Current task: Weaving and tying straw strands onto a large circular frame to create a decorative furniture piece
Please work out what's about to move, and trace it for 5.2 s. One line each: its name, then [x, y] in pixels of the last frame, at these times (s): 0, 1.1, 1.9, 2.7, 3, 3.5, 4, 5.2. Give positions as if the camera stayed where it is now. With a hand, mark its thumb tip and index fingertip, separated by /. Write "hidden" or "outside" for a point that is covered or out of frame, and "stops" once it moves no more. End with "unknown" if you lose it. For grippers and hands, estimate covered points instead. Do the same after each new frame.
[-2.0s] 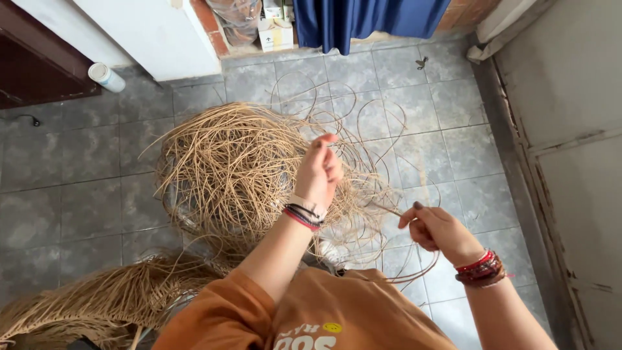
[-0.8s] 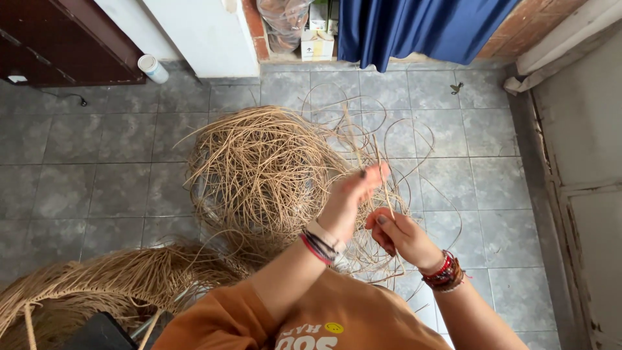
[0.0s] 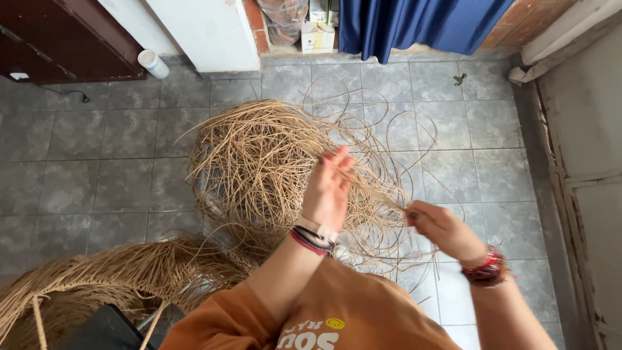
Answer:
small bunch of long straw strands: [387, 198] [360, 182] [275, 237] outside outside outside outside outside
left hand: [329, 154]/[344, 156] [344, 203]/[346, 192] [295, 312]/[294, 309] outside outside outside outside outside
right hand: [411, 213]/[406, 226] [373, 173]/[364, 175] [289, 178]/[275, 179] outside outside outside outside outside

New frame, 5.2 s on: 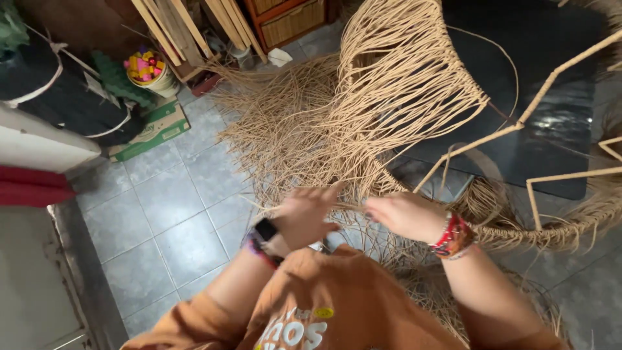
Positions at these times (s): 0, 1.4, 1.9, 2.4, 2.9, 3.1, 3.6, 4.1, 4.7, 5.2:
small bunch of long straw strands: [352, 207] [342, 200] [358, 208] [369, 204] [379, 210] [386, 211] [387, 205] [440, 219] [485, 181] [500, 105]
left hand: [341, 214]/[342, 192] [254, 172]/[261, 171] [258, 167]/[265, 173] [265, 153]/[269, 159] [266, 162]/[270, 167] [271, 160]/[273, 164] [270, 168]/[272, 168] [435, 231]/[440, 221] [335, 173]/[329, 164] [482, 164]/[498, 152]
right hand: [379, 212]/[364, 208] [419, 229]/[403, 232] [464, 249]/[448, 245] [480, 267]/[465, 261] [504, 265]/[492, 253] [505, 269]/[511, 274] [502, 264]/[515, 270] [460, 220]/[453, 210] [611, 191]/[602, 179] [537, 109]/[530, 100]

